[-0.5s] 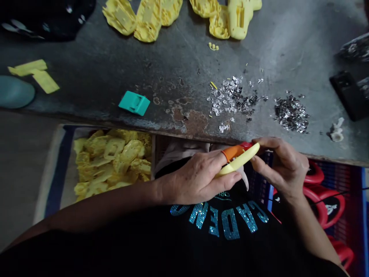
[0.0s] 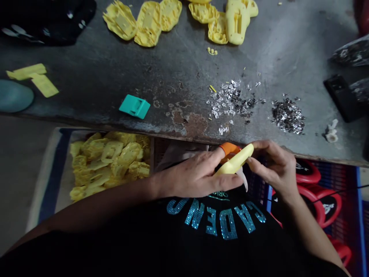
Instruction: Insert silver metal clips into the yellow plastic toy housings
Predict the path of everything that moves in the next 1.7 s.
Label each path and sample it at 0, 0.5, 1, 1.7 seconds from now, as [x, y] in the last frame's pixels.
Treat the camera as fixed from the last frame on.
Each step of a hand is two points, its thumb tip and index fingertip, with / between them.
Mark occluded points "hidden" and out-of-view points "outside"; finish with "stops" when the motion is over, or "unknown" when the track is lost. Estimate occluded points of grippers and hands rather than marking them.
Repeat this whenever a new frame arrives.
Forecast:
yellow plastic toy housing: [236, 161] [195, 149] [207, 149] [221, 159]
left hand: [241, 180]/[235, 160] [196, 188]/[201, 120] [191, 135]/[216, 130] [219, 134]/[240, 150]
right hand: [246, 158]/[249, 151] [242, 135]/[243, 132] [259, 124]/[255, 124] [238, 157]/[232, 159]

